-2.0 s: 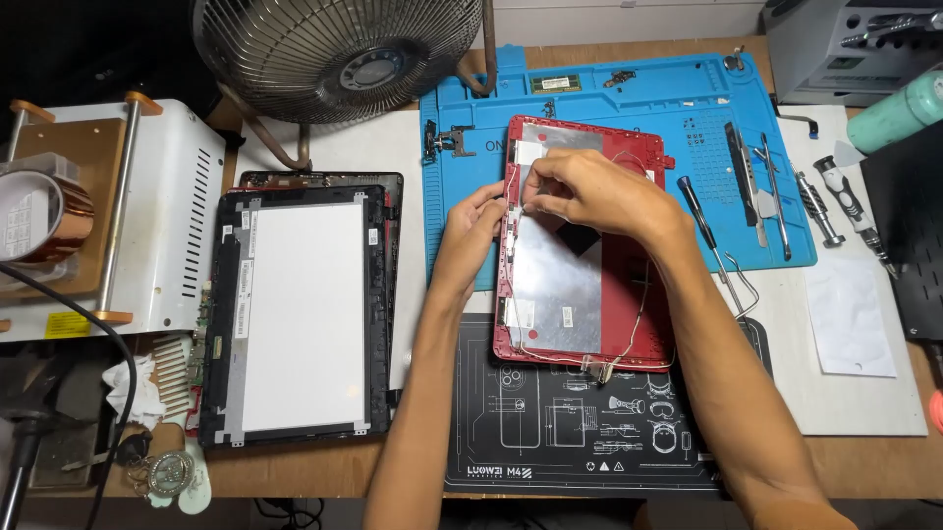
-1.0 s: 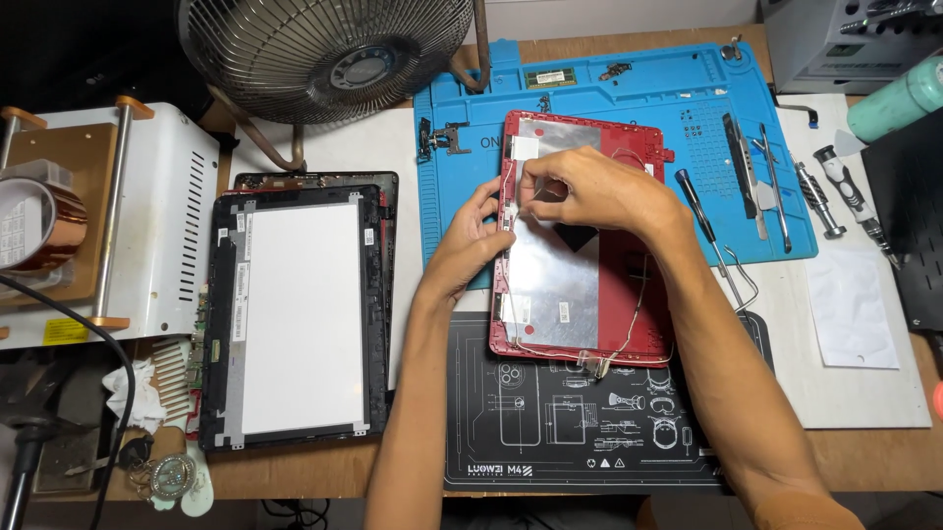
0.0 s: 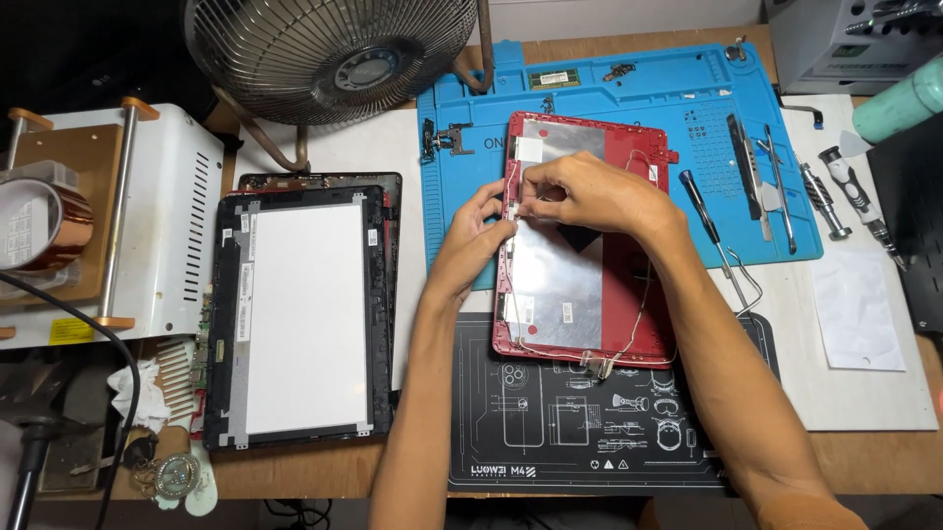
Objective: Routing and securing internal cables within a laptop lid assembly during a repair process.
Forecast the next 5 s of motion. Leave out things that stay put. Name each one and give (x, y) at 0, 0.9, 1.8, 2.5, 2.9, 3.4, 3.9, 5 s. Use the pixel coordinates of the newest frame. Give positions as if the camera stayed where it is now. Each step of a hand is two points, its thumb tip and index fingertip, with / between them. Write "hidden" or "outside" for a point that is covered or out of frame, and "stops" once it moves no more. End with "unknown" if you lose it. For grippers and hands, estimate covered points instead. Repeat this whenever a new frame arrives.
red laptop lid: (584, 241) (584, 246) (583, 247) (579, 247) (581, 253) (581, 252) (577, 255) (580, 270)
thin display cable with connector: (647, 287) (647, 289) (648, 293) (643, 298) (648, 298) (646, 307) (645, 307) (648, 323)
left hand: (514, 232)/(518, 178) (512, 230)/(518, 179) (514, 217)/(515, 182) (504, 208)/(504, 190) (501, 215)/(506, 185) (499, 218)/(507, 184) (499, 224)/(502, 188) (504, 204)/(509, 178)
right hand: (527, 210)/(537, 214) (530, 206)/(532, 203) (523, 204)/(527, 199) (513, 198)/(521, 191) (519, 192)/(525, 186) (506, 194)/(513, 184) (518, 185)/(523, 178) (508, 197)/(509, 193)

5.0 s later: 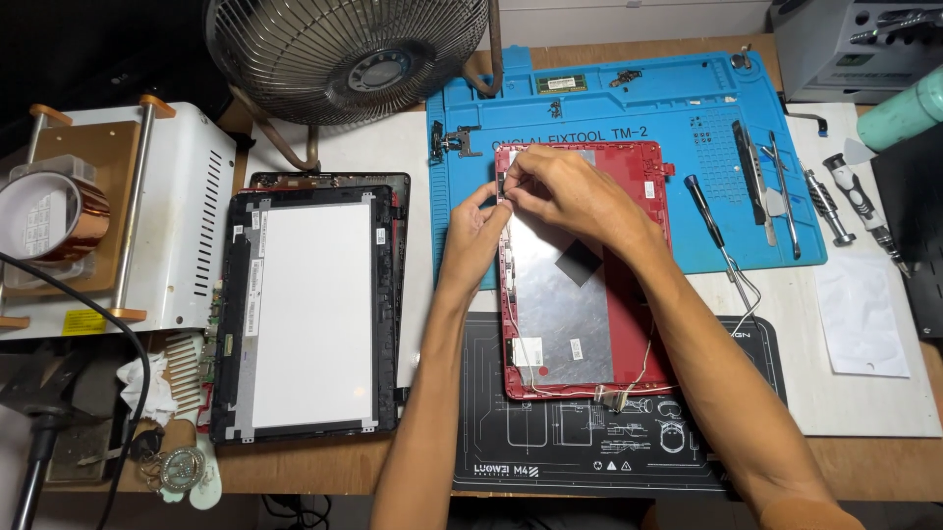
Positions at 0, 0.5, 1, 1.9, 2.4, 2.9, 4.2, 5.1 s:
red laptop lid: (585, 271) (580, 290) (577, 289) (575, 290) (570, 291) (568, 297) (578, 323) (577, 322)
thin display cable with connector: (651, 324) (640, 296) (636, 297) (629, 297) (622, 302) (618, 303) (601, 275) (656, 285)
left hand: (510, 204)/(516, 179) (513, 215)/(521, 193) (506, 212)/(517, 202) (510, 205)/(518, 191) (505, 200)/(511, 198) (500, 198)/(506, 191) (516, 222)/(525, 194) (517, 217)/(530, 185)
right hand: (515, 197)/(516, 193) (524, 203)/(526, 199) (518, 195)/(522, 189) (527, 180)/(531, 173) (518, 182)/(521, 177) (505, 187)/(511, 182) (537, 198)/(542, 195) (546, 188)/(540, 157)

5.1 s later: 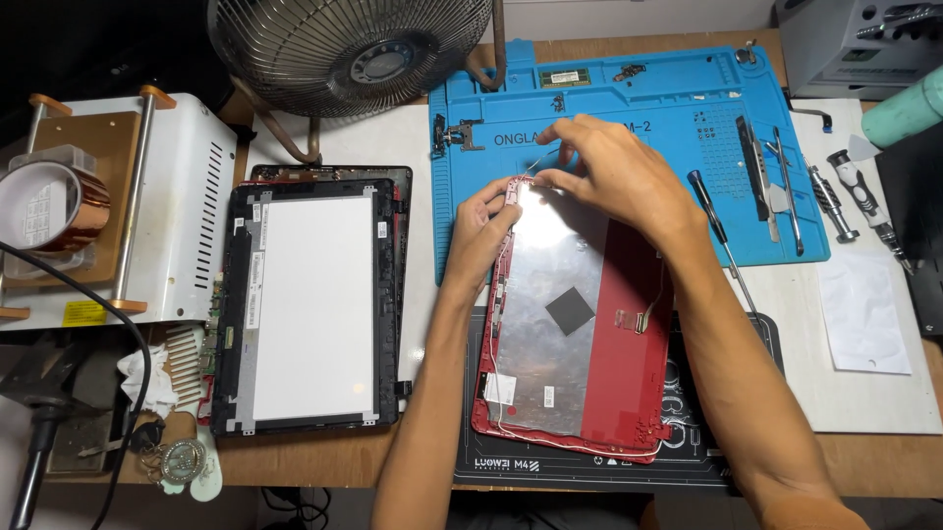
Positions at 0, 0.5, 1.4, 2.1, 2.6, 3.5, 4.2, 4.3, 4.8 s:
thin display cable with connector: (659, 280) (657, 175) (649, 172) (658, 297) (645, 178) (657, 286) (655, 286) (655, 286) (640, 184)
left hand: (520, 210)/(533, 178) (523, 207)/(531, 174) (519, 194)/(531, 178) (505, 194)/(521, 183) stops
right hand: (549, 181)/(543, 150) (530, 188)/(527, 181) (521, 188)/(521, 187) (532, 182)/(536, 179) (522, 194)/(521, 190) (534, 186)/(531, 179) (534, 197)/(532, 190) (533, 190)/(532, 185) (522, 180)/(523, 177)

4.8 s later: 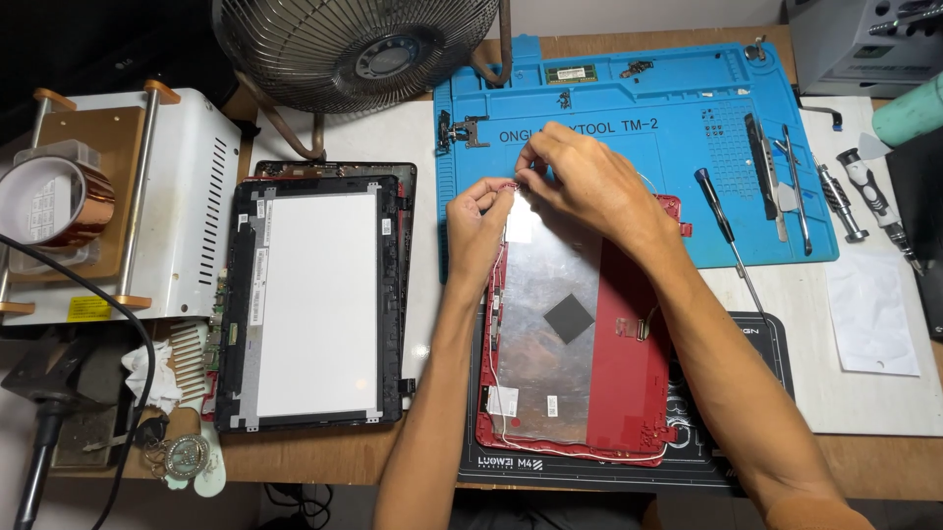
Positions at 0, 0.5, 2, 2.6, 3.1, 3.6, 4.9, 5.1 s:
thin display cable with connector: (647, 183) (651, 308) (647, 308) (640, 306) (652, 289) (651, 279) (643, 303) (643, 303)
left hand: (509, 197)/(522, 186) (508, 198)/(523, 189) (501, 195)/(515, 189) (494, 197)/(508, 189) stops
right hand: (528, 177)/(529, 174) (532, 190)/(529, 184) (526, 192)/(523, 178) (531, 203)/(522, 201) (537, 199)/(522, 189) (540, 192)/(533, 187) (527, 202)/(524, 185) (529, 204)/(524, 187)

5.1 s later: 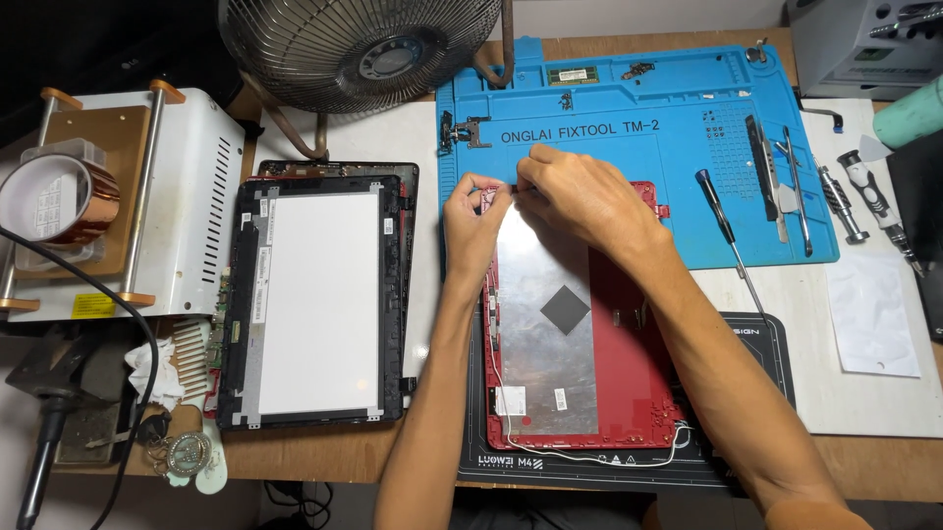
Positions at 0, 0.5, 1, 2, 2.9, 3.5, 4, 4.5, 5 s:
red laptop lid: (578, 311) (582, 302) (584, 297) (583, 298) (580, 286) (579, 288) stops
thin display cable with connector: (644, 303) (651, 295) (651, 280) (664, 243) (708, 225) (690, 216) (683, 211) (673, 208) (689, 223)
left hand: (505, 194)/(504, 190) (500, 191)/(499, 185) (493, 191)/(494, 186) (496, 188)/(494, 191) (484, 186)/(484, 181) (485, 189)/(497, 178) (501, 188)/(494, 177) (503, 194)/(497, 185) (501, 194)/(495, 185)
right hand: (531, 204)/(526, 188) (537, 211)/(529, 201) (550, 207)/(542, 198) (602, 179)/(615, 194) (541, 188)/(542, 182) (534, 186)/(538, 183) (529, 185)/(538, 184) (525, 182)/(531, 180) (540, 180)/(547, 176)

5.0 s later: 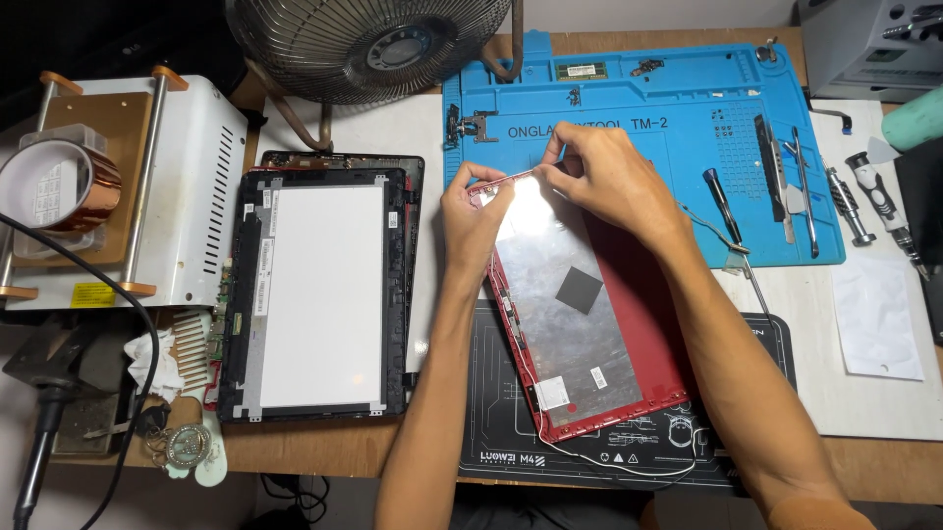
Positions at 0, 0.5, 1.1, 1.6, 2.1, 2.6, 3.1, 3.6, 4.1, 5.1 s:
left hand: (507, 189)/(501, 179) (511, 190)/(505, 180) (508, 182)/(501, 181) (515, 180)/(515, 191) (522, 199)/(521, 193) (517, 199)/(524, 194) stops
right hand: (547, 175)/(555, 171) (558, 169)/(554, 165) (556, 172)/(553, 171) (545, 180)/(542, 180) (547, 185)/(552, 187) (551, 187)/(556, 187) (553, 191)/(559, 192) (551, 199)/(560, 202) (554, 192)/(566, 192) (552, 188)/(566, 187)

